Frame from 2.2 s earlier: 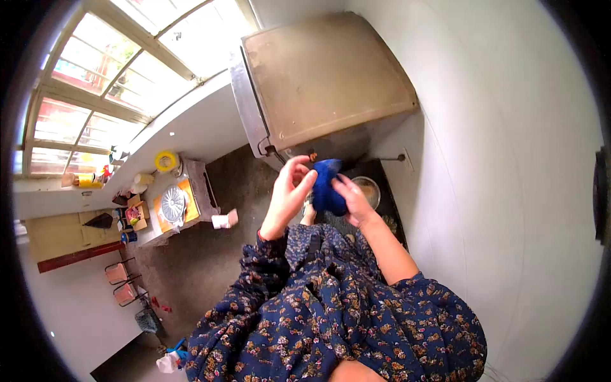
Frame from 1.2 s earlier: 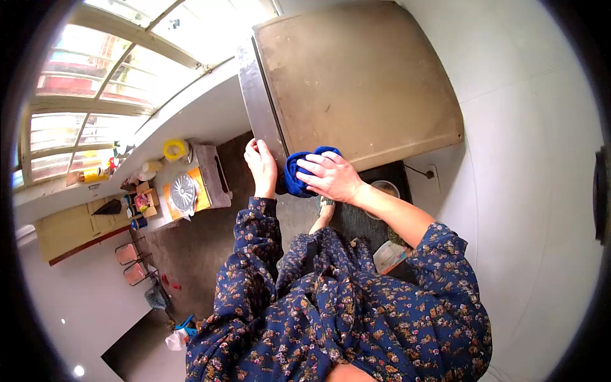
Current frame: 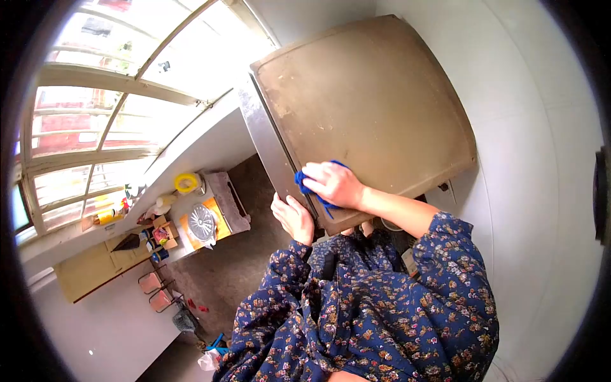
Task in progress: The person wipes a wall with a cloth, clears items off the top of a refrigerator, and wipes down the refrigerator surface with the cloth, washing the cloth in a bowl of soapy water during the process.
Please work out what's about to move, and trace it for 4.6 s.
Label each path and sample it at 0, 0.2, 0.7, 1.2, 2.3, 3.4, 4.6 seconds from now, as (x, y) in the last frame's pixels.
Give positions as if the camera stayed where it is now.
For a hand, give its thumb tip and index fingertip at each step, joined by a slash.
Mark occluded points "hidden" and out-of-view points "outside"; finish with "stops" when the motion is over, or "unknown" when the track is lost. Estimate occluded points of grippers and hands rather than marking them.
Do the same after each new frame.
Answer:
blue cleaning cloth: (313, 183) (311, 142) (352, 123) (304, 113) (437, 70) (481, 141) (477, 135)
left hand: (289, 197)/(276, 192) (292, 202)/(279, 198) (294, 202)/(280, 197) (296, 213)/(282, 208) (295, 214)/(279, 209) (324, 207)/(289, 207) (318, 208)/(279, 211)
right hand: (315, 187)/(309, 180) (314, 142)/(313, 138) (319, 173)/(309, 150) (291, 144)/(283, 135) (444, 66)/(442, 64) (491, 165)/(502, 157) (471, 154)/(485, 146)

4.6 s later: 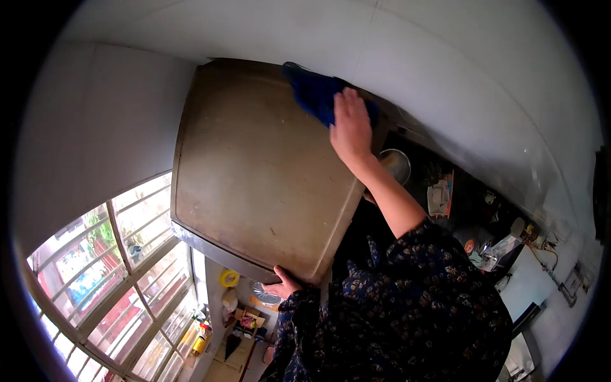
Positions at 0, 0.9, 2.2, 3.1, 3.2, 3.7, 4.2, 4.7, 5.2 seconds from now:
blue cleaning cloth: (323, 96) (276, 111) (237, 169) (229, 82) (232, 74) (219, 190) (193, 108) (193, 107) (205, 205)
right hand: (337, 119)/(340, 96) (296, 95)/(293, 73) (243, 151)/(233, 147) (228, 81)/(225, 66) (227, 85)/(222, 68) (218, 167)/(207, 171) (188, 123)/(178, 120) (191, 108)/(182, 97) (205, 199)/(192, 204)

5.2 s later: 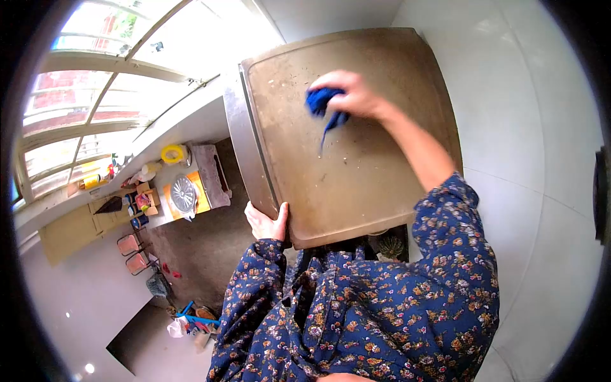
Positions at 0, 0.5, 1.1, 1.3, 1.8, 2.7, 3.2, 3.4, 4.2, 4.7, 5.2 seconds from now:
blue cleaning cloth: (325, 101) (323, 52) (391, 78) (369, 128) (379, 137) (425, 176) (348, 206) (438, 159) (425, 125) (440, 105) (378, 63)
right hand: (332, 99)/(315, 86) (308, 63)/(298, 51) (386, 85)/(384, 65) (376, 130)/(366, 109) (375, 145)/(371, 128) (428, 184)/(435, 166) (357, 210)/(357, 194) (439, 170)/(448, 155) (422, 128)/(428, 118) (438, 113)/(449, 102) (387, 66)/(391, 49)

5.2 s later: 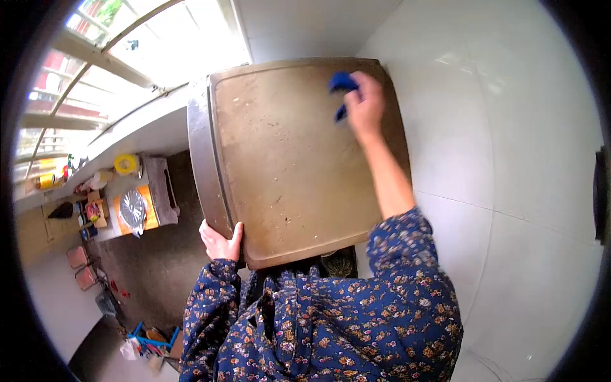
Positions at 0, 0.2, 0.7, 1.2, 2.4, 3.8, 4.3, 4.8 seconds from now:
blue cleaning cloth: (342, 89) (373, 72) (261, 83) (300, 82) (280, 162) (258, 211) (197, 268) (230, 203)
left hand: (239, 225)/(205, 219) (240, 225)/(205, 217) (239, 226)/(205, 219) (239, 225)/(205, 218) (237, 220)/(203, 215) (184, 234)/(174, 235) (185, 341)/(184, 345) (186, 320)/(181, 321)
right hand: (350, 93)/(356, 77) (372, 72)/(381, 65) (263, 93)/(249, 82) (301, 85)/(296, 64) (288, 160)/(273, 148) (258, 217)/(248, 214) (207, 265)/(194, 261) (236, 205)/(227, 200)

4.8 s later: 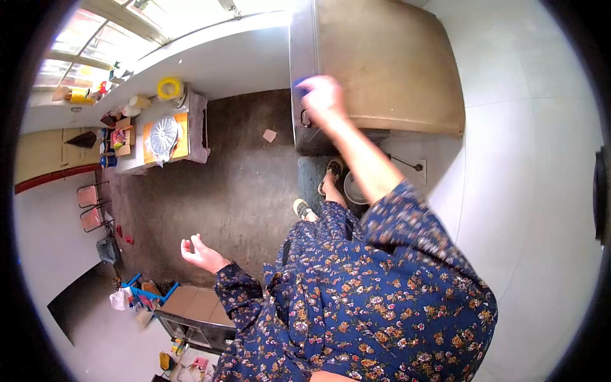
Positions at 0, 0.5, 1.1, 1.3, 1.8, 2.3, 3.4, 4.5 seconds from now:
blue cleaning cloth: (304, 89) (357, 103) (246, 179) (268, 139) (416, 92) (268, 137) (300, 36) (288, 123)
left hand: (190, 235)/(183, 237) (187, 230)/(178, 231) (192, 222)/(183, 221) (191, 218)/(181, 217) (204, 230)/(191, 230) (228, 209)/(212, 205) (291, 176)/(266, 161) (237, 189)/(224, 182)
right hand: (310, 92)/(301, 85) (366, 106)/(358, 87) (252, 170)/(242, 168) (279, 133)/(270, 119) (407, 94)/(422, 82) (282, 148)/(262, 134) outside (289, 120)/(294, 113)

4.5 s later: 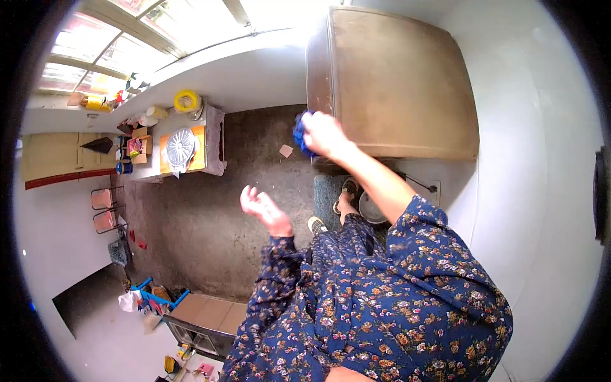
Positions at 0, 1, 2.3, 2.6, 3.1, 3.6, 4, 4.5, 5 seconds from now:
blue cleaning cloth: (305, 134) (316, 97) (334, 154) (339, 106) (449, 79) (443, 76) (364, 174) (409, 93) (262, 162)
left hand: (258, 194)/(246, 188) (258, 194)/(250, 187) (303, 142)/(291, 134) (310, 164)/(287, 152) (317, 183)/(281, 167) (314, 174)/(279, 161) (301, 161)/(268, 152) (303, 163)/(270, 153) (223, 181)/(216, 174)
right hand: (306, 131)/(310, 125) (315, 104)/(309, 84) (337, 159)/(324, 152) (337, 94)/(329, 88) (463, 64)/(462, 57) (438, 80)/(440, 77) (371, 183)/(372, 179) (402, 104)/(402, 94) (266, 175)/(273, 174)

